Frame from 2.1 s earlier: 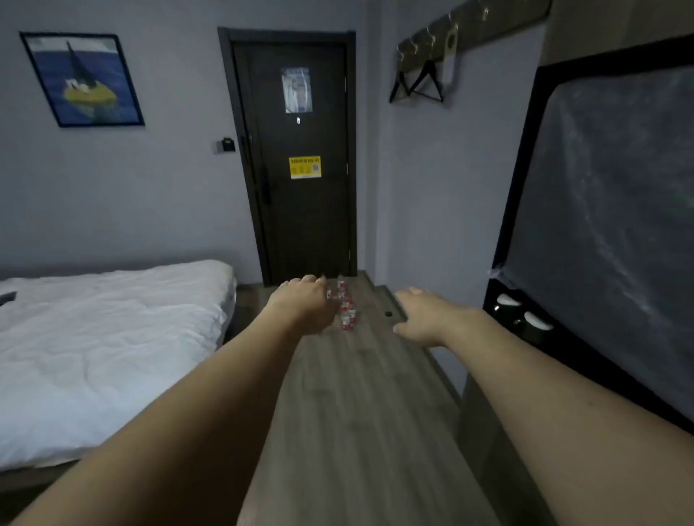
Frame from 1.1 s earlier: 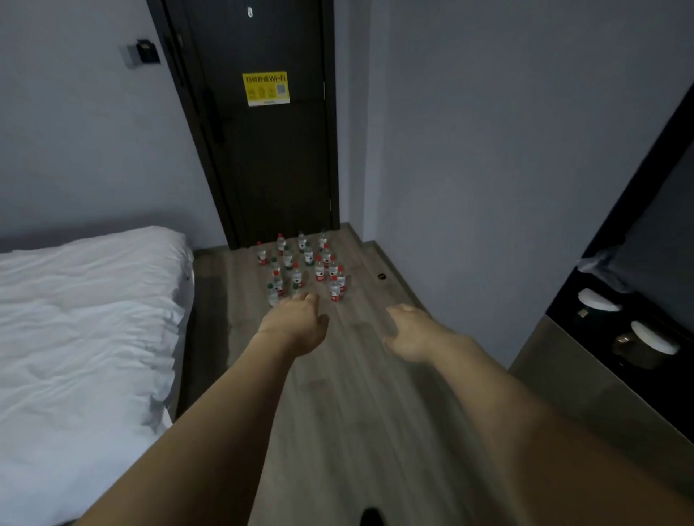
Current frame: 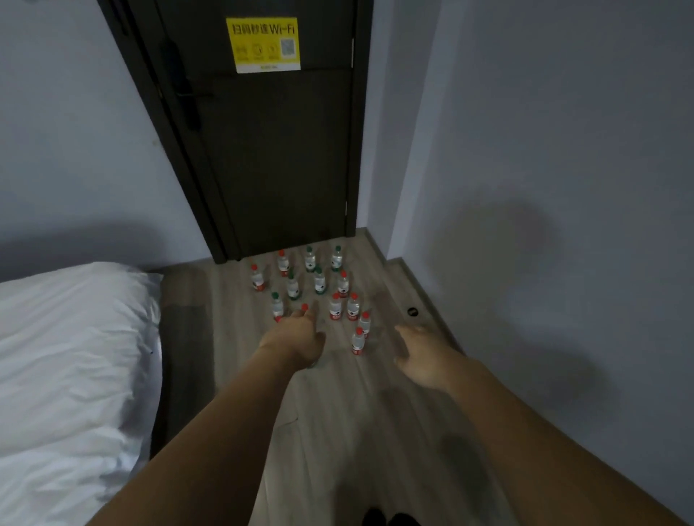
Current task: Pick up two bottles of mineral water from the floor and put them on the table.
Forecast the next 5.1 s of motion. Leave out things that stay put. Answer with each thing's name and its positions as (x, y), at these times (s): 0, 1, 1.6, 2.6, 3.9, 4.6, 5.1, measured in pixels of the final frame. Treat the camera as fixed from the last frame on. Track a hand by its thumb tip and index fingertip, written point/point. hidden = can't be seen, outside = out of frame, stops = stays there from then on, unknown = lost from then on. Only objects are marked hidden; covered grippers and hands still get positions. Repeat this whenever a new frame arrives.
green-capped water bottle: hidden hidden hidden (341, 199) (511, 227) outside hidden
red-capped water bottle: (359, 341) (359, 341) (354, 335) (391, 226) (547, 305) outside hidden
left hand: (322, 329)/(311, 309) (314, 337)/(309, 328) (312, 341)/(309, 339) (347, 181)/(339, 181) (544, 216)/(535, 212) outside unknown
right hand: (391, 357)/(391, 326) (353, 330)/(356, 322) (352, 327)/(358, 323) (392, 197)/(397, 195) (577, 264)/(594, 273) outside unknown

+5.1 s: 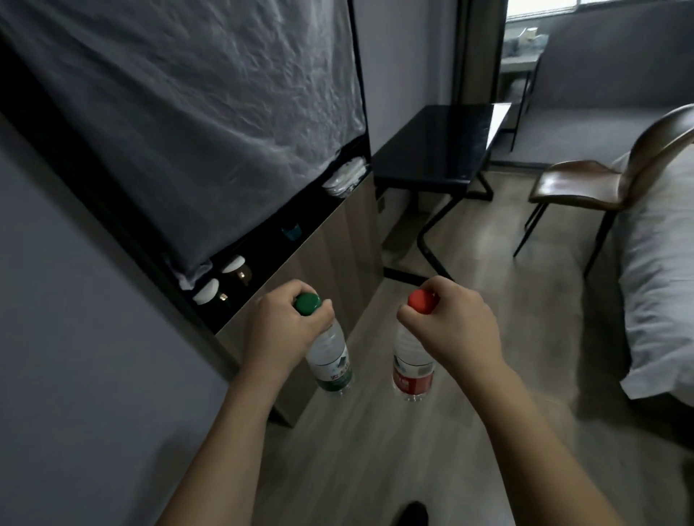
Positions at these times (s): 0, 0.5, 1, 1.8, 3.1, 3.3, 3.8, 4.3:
green-capped water bottle: (326, 347) (408, 247) (455, 197) (494, 129) (431, 125) (414, 133) (379, 147) (365, 156)
red-capped water bottle: (414, 349) (471, 267) (507, 224) (528, 155) (438, 140) (420, 144) (386, 159) (369, 166)
left hand: (328, 301)/(316, 309) (421, 205)/(411, 207) (473, 152)/(468, 154) (511, 90)/(504, 92) (437, 94)/(434, 95) (420, 104)/(417, 105) (380, 119)/(378, 121) (367, 130)/(362, 132)
right hand: (403, 308)/(417, 303) (475, 208)/(483, 206) (518, 155)/(525, 157) (536, 96)/(541, 97) (445, 92)/(446, 92) (427, 98)/(428, 97) (391, 117)/(390, 116) (371, 125)/(369, 125)

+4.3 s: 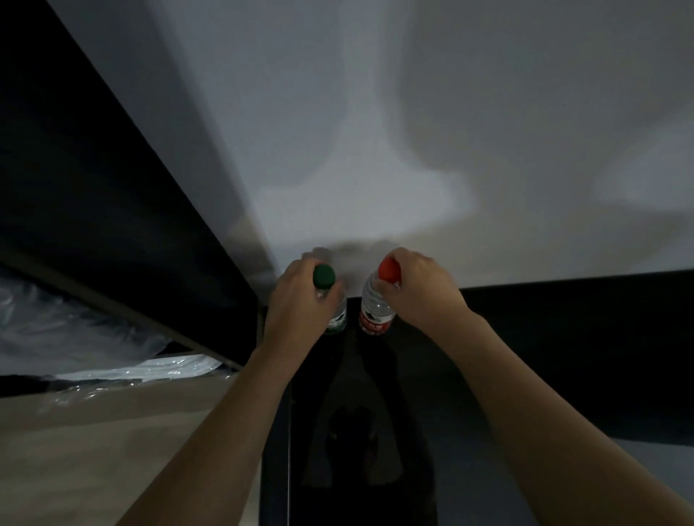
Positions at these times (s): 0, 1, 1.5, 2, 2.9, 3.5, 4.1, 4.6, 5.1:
red-capped water bottle: (378, 299) (373, 280) (373, 280) (373, 280) hidden hidden hidden hidden hidden
left hand: (341, 283)/(324, 275) (311, 419)/(287, 379) outside unknown
right hand: (377, 278)/(386, 265) (419, 426)/(421, 358) outside unknown

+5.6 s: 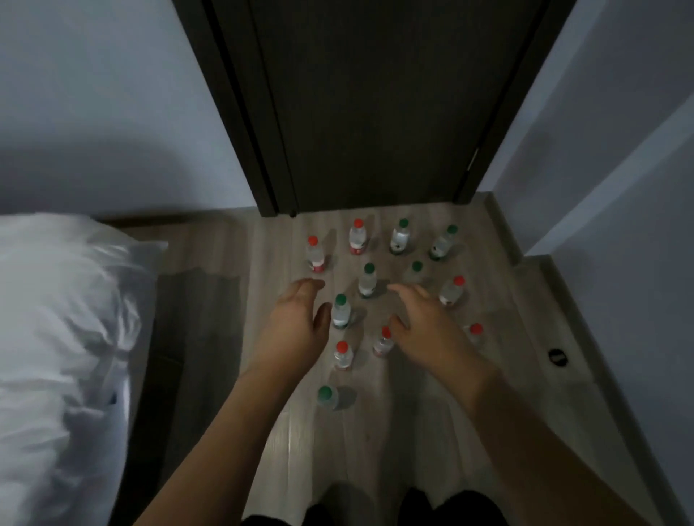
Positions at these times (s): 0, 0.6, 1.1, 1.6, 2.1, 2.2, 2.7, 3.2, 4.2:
green-capped water bottle: (329, 397) (329, 397) (326, 399) (326, 381) (311, 274) (313, 222) hidden hidden hidden
red-capped water bottle: (343, 354) (343, 354) (341, 355) (346, 354) (385, 326) (408, 281) hidden hidden hidden
left hand: (329, 304)/(323, 281) (336, 372)/(326, 361) (332, 396)/(323, 386) (326, 356)/(318, 353) (319, 248)/(303, 244) (322, 175)/(300, 167) unknown
right hand: (391, 314)/(391, 284) (348, 347)/(346, 326) (339, 353)/(336, 341) (343, 351)/(349, 345) (375, 305)/(396, 292) (402, 245)/(430, 229) unknown

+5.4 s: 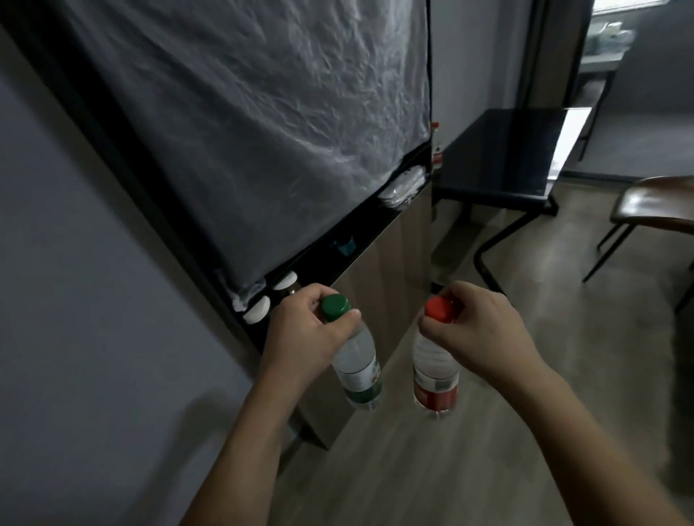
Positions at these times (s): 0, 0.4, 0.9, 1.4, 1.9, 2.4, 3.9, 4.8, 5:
green-capped water bottle: (354, 356) (432, 247) (536, 171) (556, 149) (586, 105) (606, 85) (472, 123) (447, 136) (448, 136)
red-capped water bottle: (436, 360) (498, 265) (584, 193) (598, 159) (627, 119) (637, 94) (470, 131) (447, 140) (447, 139)
left hand: (358, 314)/(344, 314) (446, 210)/(433, 210) (549, 133)/(539, 133) (568, 121)/(564, 118) (600, 78)/(592, 78) (613, 62)/(609, 62) (472, 108)/(470, 109) (447, 124)/(444, 121) (447, 122)/(442, 122)
right hand: (419, 321)/(434, 311) (499, 219)/(511, 213) (595, 145)/(602, 141) (609, 115)/(614, 115) (634, 79)/(640, 80) (640, 62)/(645, 60) (477, 108)/(475, 108) (452, 118)/(446, 117) (454, 115)/(447, 115)

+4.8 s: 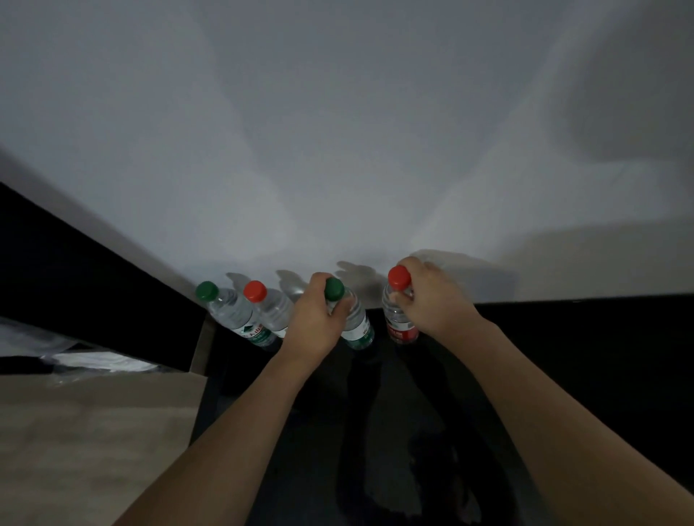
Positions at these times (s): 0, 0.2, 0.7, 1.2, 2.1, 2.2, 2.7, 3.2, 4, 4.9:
red-capped water bottle: (400, 308) (400, 307) (404, 290) (404, 290) hidden hidden hidden hidden hidden hidden
left hand: (347, 299)/(337, 289) (347, 298)/(335, 286) (251, 380)/(240, 345) outside outside outside outside outside outside outside
right hand: (393, 292)/(398, 272) (395, 294)/(404, 270) (330, 381)/(325, 327) outside outside outside outside outside outside outside

